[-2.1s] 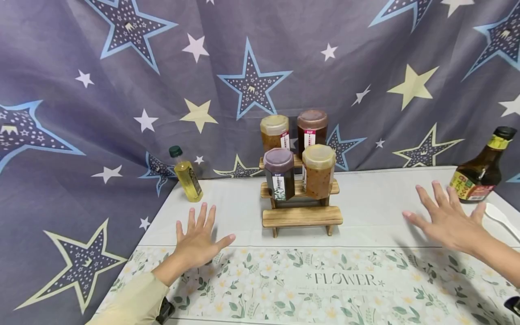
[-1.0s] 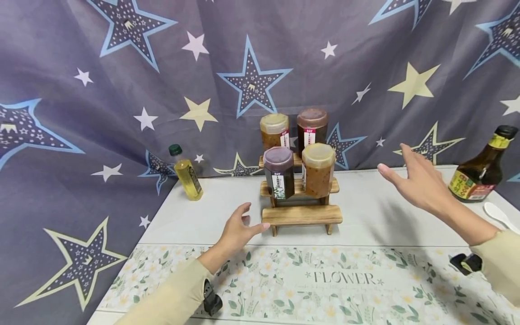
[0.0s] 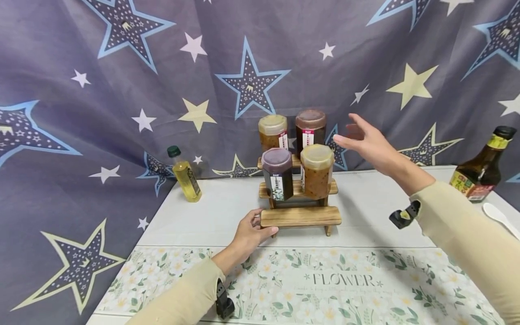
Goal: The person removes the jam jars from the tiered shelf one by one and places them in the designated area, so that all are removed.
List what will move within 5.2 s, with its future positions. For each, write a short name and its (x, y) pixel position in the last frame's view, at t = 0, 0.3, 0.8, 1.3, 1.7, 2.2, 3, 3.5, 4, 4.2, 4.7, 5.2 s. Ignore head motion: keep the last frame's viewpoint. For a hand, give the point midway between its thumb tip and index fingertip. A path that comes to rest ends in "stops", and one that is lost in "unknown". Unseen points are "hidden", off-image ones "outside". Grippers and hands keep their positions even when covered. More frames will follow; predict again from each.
dark red jam jar: (310, 129) (310, 129) (310, 130) (310, 128) (311, 128) (328, 123) (363, 129) (374, 141) (373, 167) (372, 173) (369, 179) (369, 181)
right hand: (336, 125) (322, 115) (303, 121) (302, 120) (301, 121) (317, 113) (354, 118) (364, 132) (364, 154) (362, 161) (357, 170) (359, 173)

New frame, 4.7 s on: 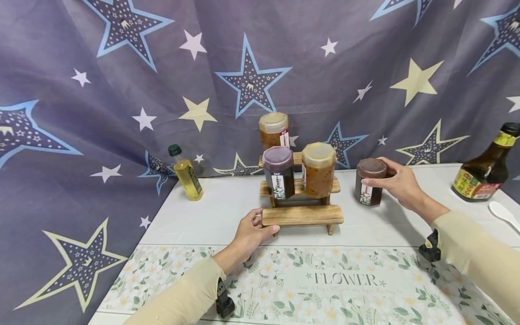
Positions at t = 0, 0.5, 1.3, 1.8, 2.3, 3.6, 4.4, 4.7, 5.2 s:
right hand: (360, 170) (362, 174) (371, 160) (365, 132) (334, 120) (279, 122) (266, 126) stops

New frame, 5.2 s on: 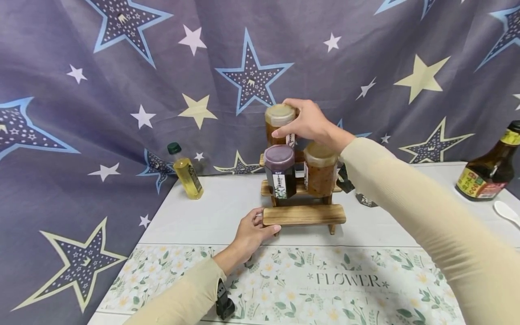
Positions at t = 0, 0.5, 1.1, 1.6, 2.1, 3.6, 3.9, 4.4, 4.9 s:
amber jam jar with pink-marked label: (280, 126) (307, 110) (354, 103) (406, 114) (427, 136) (411, 186) (411, 188) (416, 188) (416, 188)
right hand: (270, 123) (295, 103) (345, 97) (399, 102) (419, 126) (404, 176) (405, 178) (412, 169) (407, 149)

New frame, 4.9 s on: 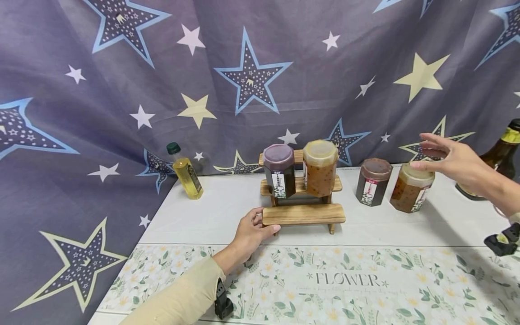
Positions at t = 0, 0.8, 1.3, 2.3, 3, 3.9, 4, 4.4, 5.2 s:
amber jam jar with pale yellow lid: (320, 168) (320, 168) (320, 168) (320, 169) (320, 169) (356, 164) (361, 167) (375, 172) (383, 196)
right hand: (407, 148) (368, 147) (343, 148) (307, 153) (306, 156) (344, 149) (350, 150) (364, 155) (376, 180)

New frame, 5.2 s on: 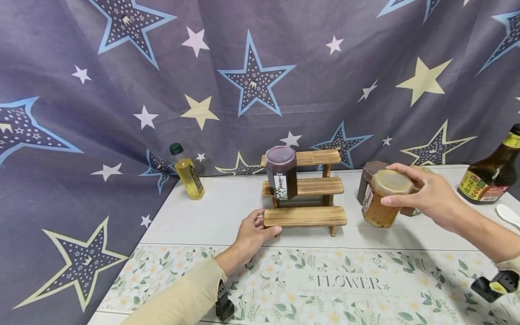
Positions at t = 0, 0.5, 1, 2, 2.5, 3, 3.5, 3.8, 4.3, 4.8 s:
amber jam jar with pale yellow lid: (386, 198) (381, 213) (380, 215) (378, 220) stops
right hand: (378, 183) (375, 196) (372, 200) (371, 197) (357, 175) (320, 166) (290, 157) (275, 159) (272, 159) (272, 161)

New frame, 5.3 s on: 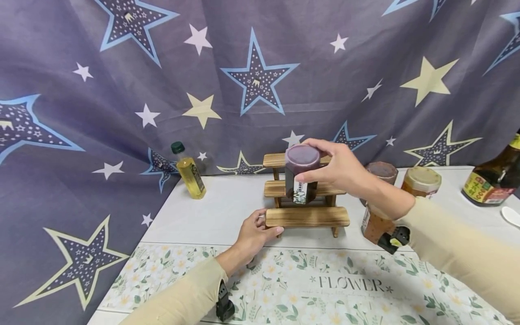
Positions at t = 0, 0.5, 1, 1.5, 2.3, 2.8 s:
dark purple jam jar: (301, 174) (332, 161) (370, 155) (415, 168) (438, 200) (431, 220)
right hand: (291, 160) (322, 149) (366, 142) (410, 155) (434, 182) (429, 204)

